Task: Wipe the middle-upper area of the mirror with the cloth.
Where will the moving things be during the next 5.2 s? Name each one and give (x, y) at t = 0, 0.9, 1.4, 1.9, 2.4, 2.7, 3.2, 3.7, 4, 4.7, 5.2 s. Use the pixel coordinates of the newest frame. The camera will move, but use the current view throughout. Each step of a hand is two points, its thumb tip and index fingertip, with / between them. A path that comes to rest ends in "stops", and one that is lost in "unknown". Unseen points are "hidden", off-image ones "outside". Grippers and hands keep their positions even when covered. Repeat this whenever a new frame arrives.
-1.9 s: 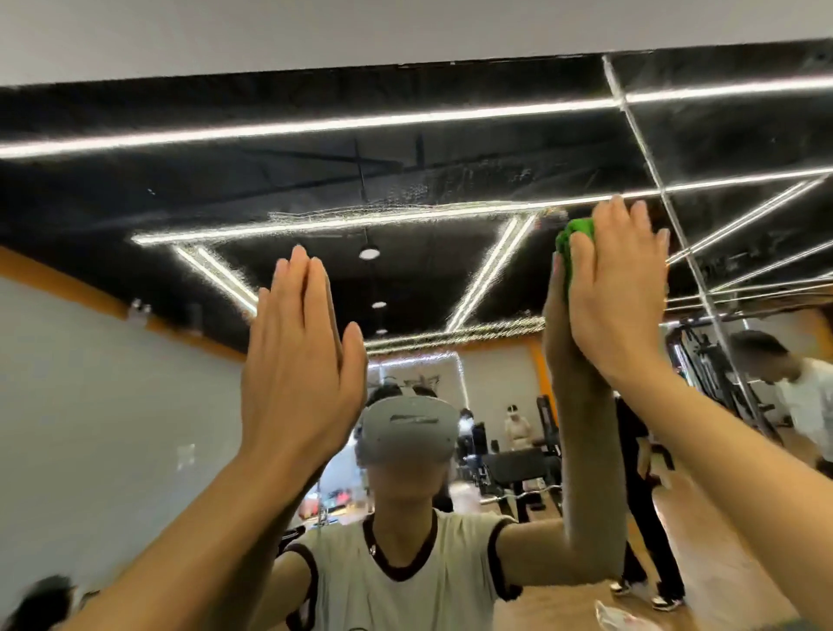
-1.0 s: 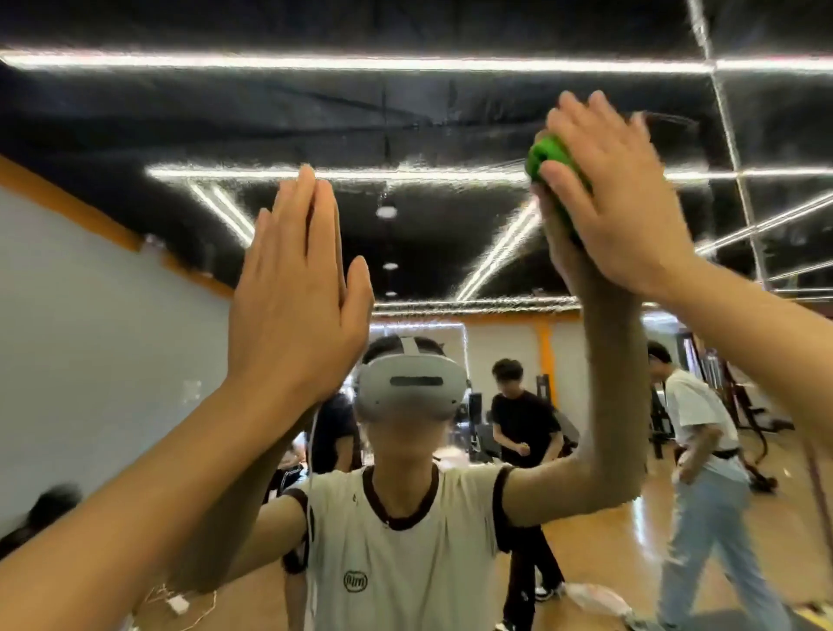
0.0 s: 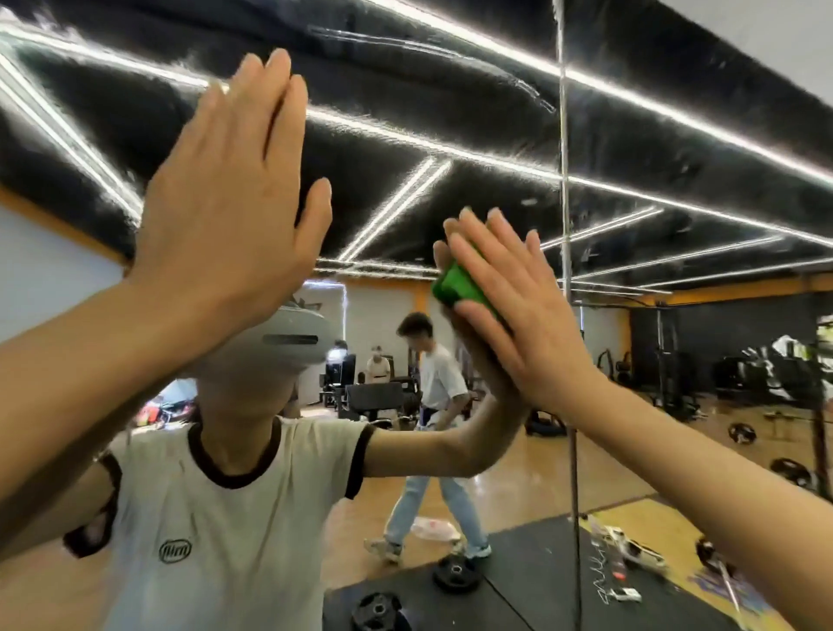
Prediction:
green cloth: (459, 289) (511, 313) (518, 376) (517, 406) (516, 368) (509, 257) (476, 290) (408, 351) (360, 307) (270, 461) (201, 464)
left hand: (314, 169)/(276, 61) (318, 170)/(279, 59) (318, 167)/(279, 62) (324, 206)/(299, 97) (293, 336)/(270, 223) (295, 337)/(267, 223) (294, 336)/(268, 223) (291, 334)/(267, 225) (288, 332)/(263, 223) (46, 313)/(5, 178) (40, 306)/outside
right hand: (459, 288)/(452, 229) (516, 322)/(525, 263) (521, 383)/(530, 319) (518, 411)/(501, 357) (522, 370)/(523, 310) (519, 242)/(515, 195) (473, 279)/(474, 224) (404, 351)/(394, 269) (363, 304)/(378, 229) (272, 449)/(235, 365) (198, 483)/(165, 390)

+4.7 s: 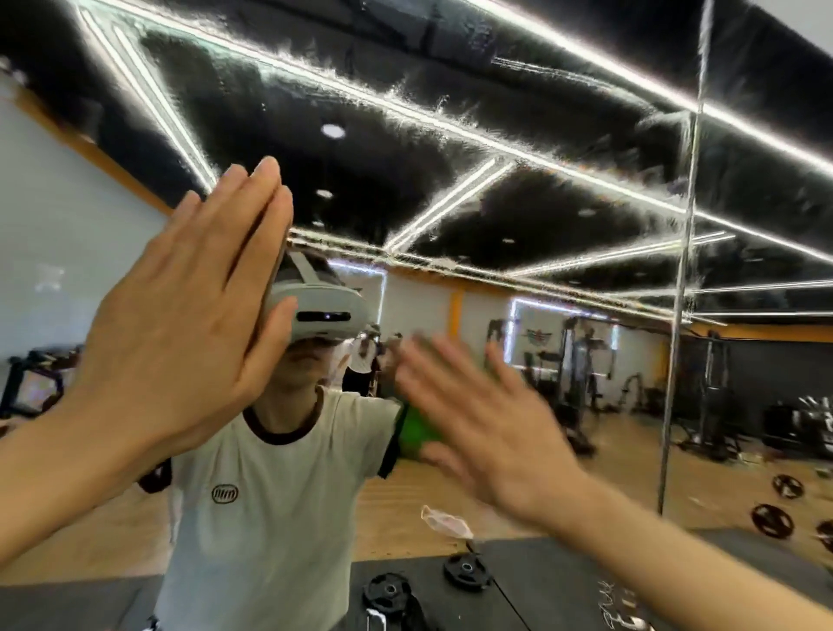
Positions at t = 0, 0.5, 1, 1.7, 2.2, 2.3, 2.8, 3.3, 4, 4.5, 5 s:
green cloth: (420, 427) (378, 420) (358, 439) (433, 217) (390, 273) (381, 285) (331, 351) (235, 348) (182, 335) (211, 220) (242, 183)
left hand: (292, 285)/(274, 177) (290, 279)/(270, 170) (216, 276)/(216, 156) (194, 278)/(191, 158) unknown
right hand: (416, 417)/(402, 343) (369, 435)/(357, 356) (350, 459)/(349, 369) (439, 214)/(480, 163) unknown

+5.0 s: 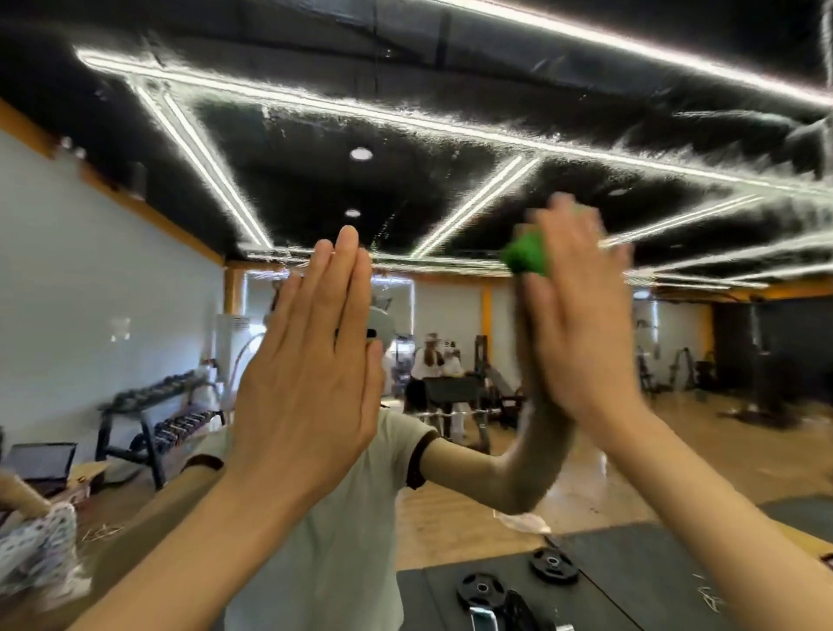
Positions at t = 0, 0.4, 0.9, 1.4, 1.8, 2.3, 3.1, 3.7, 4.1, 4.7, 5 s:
green cloth: (527, 254) (346, 243) (276, 219) (359, 255) (323, 224) (351, 238) (437, 453) (439, 422) (352, 357) (407, 297) (158, 217)
left hand: (372, 330)/(353, 241) (237, 320)/(201, 216) (236, 322)/(197, 226) (231, 322)/(191, 222) (231, 320)/(189, 224) (230, 322)/(188, 224) (232, 323)/(194, 229) (77, 373)/(42, 267) (81, 373)/(48, 269) (85, 374)/(50, 271) (91, 367)/(56, 268)
right hand: (538, 277)/(547, 217) (329, 277)/(338, 204) (255, 261)/(254, 187) (339, 285)/(352, 213) (308, 250)/(321, 182) (338, 259)/(364, 194) (419, 461)/(430, 392) (431, 426)/(457, 365) (349, 381)/(359, 306) (405, 306)/(436, 242) (154, 260)/(142, 176)

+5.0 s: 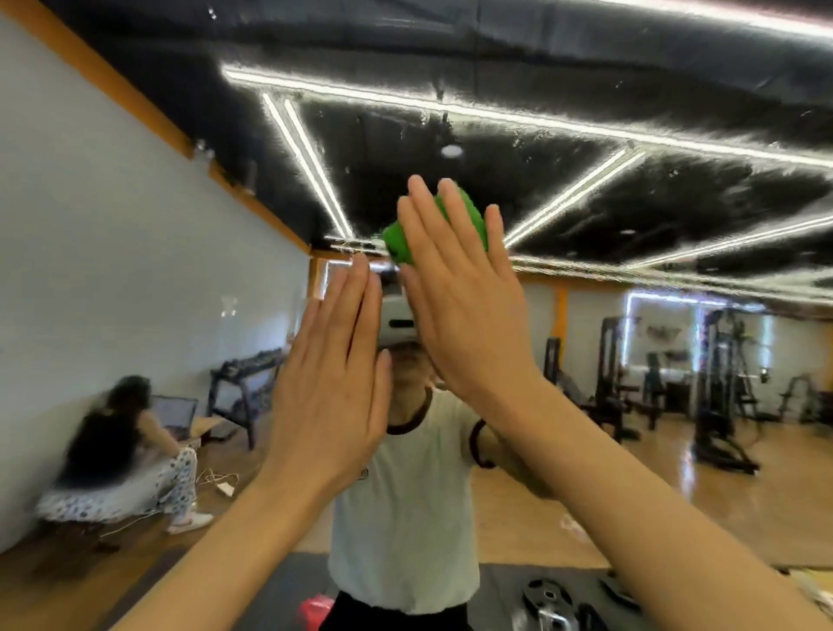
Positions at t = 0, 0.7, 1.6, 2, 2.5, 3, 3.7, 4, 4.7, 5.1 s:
green cloth: (429, 229) (442, 421) (433, 186) (393, 278) (383, 257) (342, 274) (183, 176) (416, 216) (231, 146) (223, 314)
left hand: (383, 341)/(367, 266) (284, 338)/(257, 263) (280, 339)/(255, 266) (253, 345)/(245, 260) (204, 337)/(194, 256) (206, 337)/(191, 255) (156, 351)/(133, 267) (155, 350)/(128, 267) (147, 348)/(127, 267) (145, 346)/(122, 262)
right hand: (421, 262)/(424, 198) (436, 457)/(405, 391) (419, 208)/(433, 148) (379, 307)/(384, 243) (368, 276)/(386, 212) (325, 295)/(342, 235) (161, 204)/(177, 141) (409, 225)/(447, 170) (207, 172)/(226, 110) (205, 348)/(208, 279)

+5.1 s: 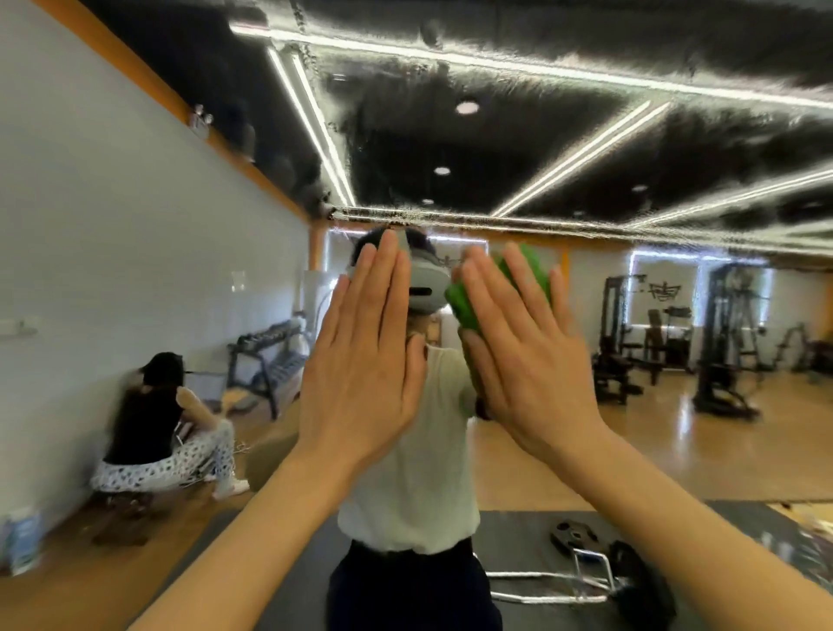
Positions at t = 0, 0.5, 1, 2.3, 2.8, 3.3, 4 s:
green cloth: (491, 289) (486, 414) (487, 478) (621, 290) (642, 273) (633, 275) (789, 361)
left hand: (411, 322)/(390, 241) (404, 423)/(384, 352) (411, 428)/(395, 356) (524, 411)/(522, 343) (528, 412)/(519, 342) stops
right hand: (471, 322)/(473, 256) (471, 443)/(459, 381) (470, 508)/(461, 450) (606, 310)/(635, 256) (632, 292)/(662, 239) (616, 289)/(652, 235) (790, 360)/(828, 316)

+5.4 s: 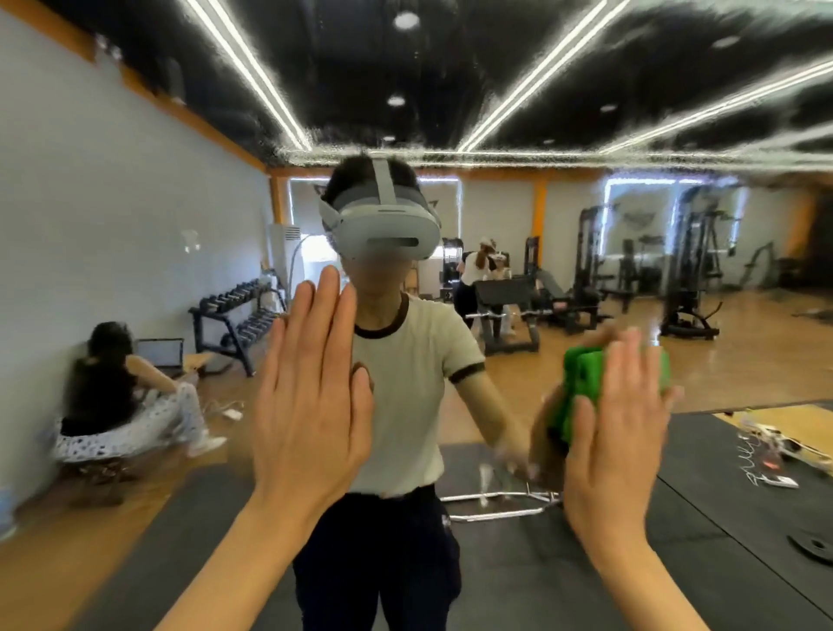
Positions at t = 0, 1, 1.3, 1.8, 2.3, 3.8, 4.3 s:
green cloth: (594, 384) (628, 233) (443, 243) (494, 371) (461, 406) (624, 370) (672, 364)
left hand: (350, 355)/(330, 277) (355, 358)/(335, 279) (353, 360)/(332, 280) (355, 358)/(334, 280) (357, 357)/(333, 278) (532, 343)/(513, 270) (532, 346)/(511, 271)
right hand: (585, 390)/(626, 335) (649, 241)/(704, 175) (510, 308)/(563, 246) (468, 393)/(465, 343) (436, 429)/(430, 375) (591, 399)/(609, 342) (637, 388)/(665, 329)

